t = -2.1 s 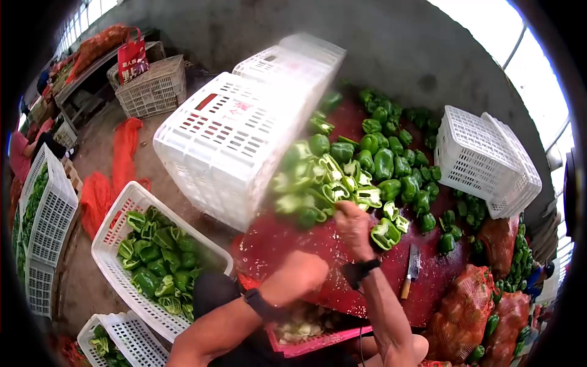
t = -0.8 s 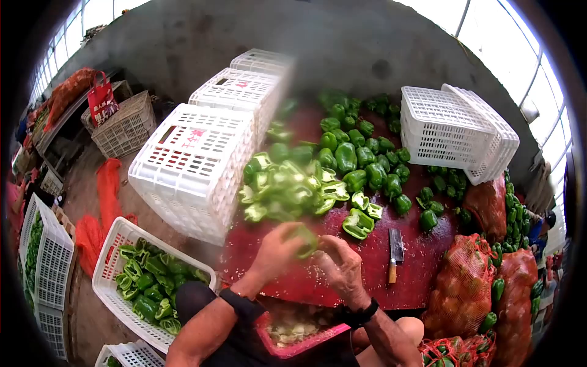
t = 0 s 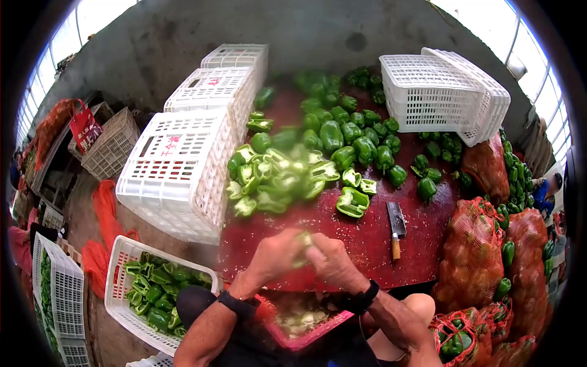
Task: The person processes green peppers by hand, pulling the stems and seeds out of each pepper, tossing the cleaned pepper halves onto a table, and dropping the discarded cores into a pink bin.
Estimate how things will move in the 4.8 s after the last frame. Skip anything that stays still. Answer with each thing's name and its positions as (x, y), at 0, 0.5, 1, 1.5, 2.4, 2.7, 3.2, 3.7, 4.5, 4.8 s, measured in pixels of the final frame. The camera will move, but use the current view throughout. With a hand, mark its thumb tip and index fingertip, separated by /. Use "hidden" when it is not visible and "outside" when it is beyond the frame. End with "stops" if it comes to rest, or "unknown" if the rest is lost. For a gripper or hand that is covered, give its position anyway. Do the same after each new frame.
green pepper half: (301, 248) (277, 231) (311, 238) (212, 212) hidden hidden hidden hidden hidden hidden
green pepper half: hidden hidden hidden hidden (286, 224) (290, 246) (292, 277) (281, 240) (314, 247) (220, 213)
left hand: (303, 244)/(305, 232) (280, 224)/(287, 219) (292, 233)/(292, 220) (293, 285)/(292, 284) (270, 227)/(269, 221) (277, 227)/(284, 217) (299, 247)/(301, 238) (270, 222)/(279, 219) (292, 252)/(289, 249) (294, 286)/(297, 281)
right hand: (311, 246)/(309, 245) (318, 263)/(313, 256) (307, 251)/(310, 232) (218, 219)/(220, 211) (292, 227)/(297, 229) (293, 249)/(296, 240) (301, 252)/(303, 249) (311, 266)/(304, 260) (310, 261)/(313, 244) (224, 242)/(221, 223)

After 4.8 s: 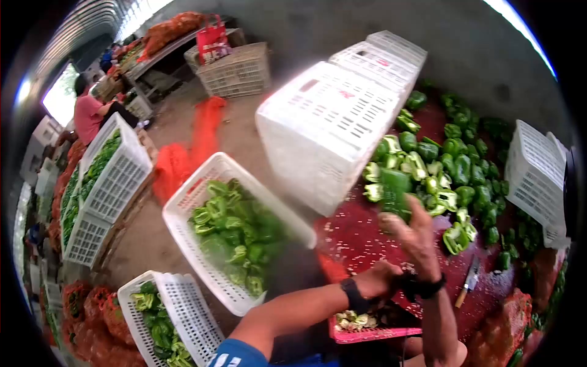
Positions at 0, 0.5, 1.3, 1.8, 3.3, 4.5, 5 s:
green pepper half: (456, 239) (453, 236) (404, 256) (411, 268) (417, 259) hidden hidden
left hand: (391, 287)/(396, 284) (401, 280)/(397, 273) (414, 234)/(417, 231) (426, 268)/(434, 255) (424, 237)/(423, 222) (422, 215)/(433, 205) (435, 246)/(440, 234)
right hand: (387, 221)/(388, 202) (462, 232)/(461, 223) (415, 258)/(421, 245) (419, 262)/(425, 256) (411, 272)/(424, 252) (367, 165)/(370, 151) (406, 192)/(410, 189)

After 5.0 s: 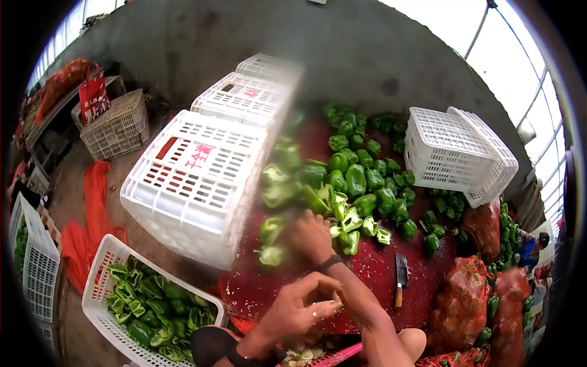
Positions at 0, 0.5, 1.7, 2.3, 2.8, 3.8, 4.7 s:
green pepper half: hidden (348, 274) (308, 305) (314, 312) (316, 317) (317, 297) (234, 278)
left hand: (335, 306)/(339, 287) (314, 272)/(319, 268) (302, 281)/(306, 284) (316, 305)/(321, 294) (324, 315)/(327, 300) (308, 281)/(316, 277) (339, 327)/(354, 304)
right hand: (297, 231)/(301, 225) (348, 270)/(339, 263) (320, 313)/(317, 294) (326, 315)/(322, 301) (320, 314)/(323, 304) (329, 305)/(322, 293) (239, 276)/(237, 258)

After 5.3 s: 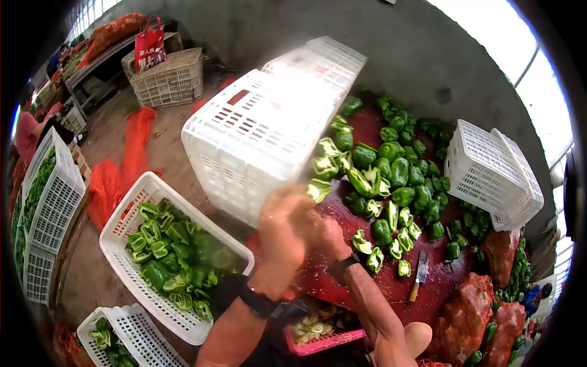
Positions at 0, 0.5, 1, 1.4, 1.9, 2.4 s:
green pepper half: hidden (357, 251) (358, 267) (352, 276) hidden hidden
left hand: (294, 193)/(296, 187) (348, 245)/(348, 237) (361, 262)/(361, 258) (351, 262)/(349, 261) (355, 264)/(348, 267) (358, 270)/(353, 270)
right hand: (304, 224)/(310, 224) (360, 255)/(355, 256) (365, 270)/(367, 270) (361, 275)/(364, 269) (351, 280)/(353, 277) (348, 282)/(351, 278)

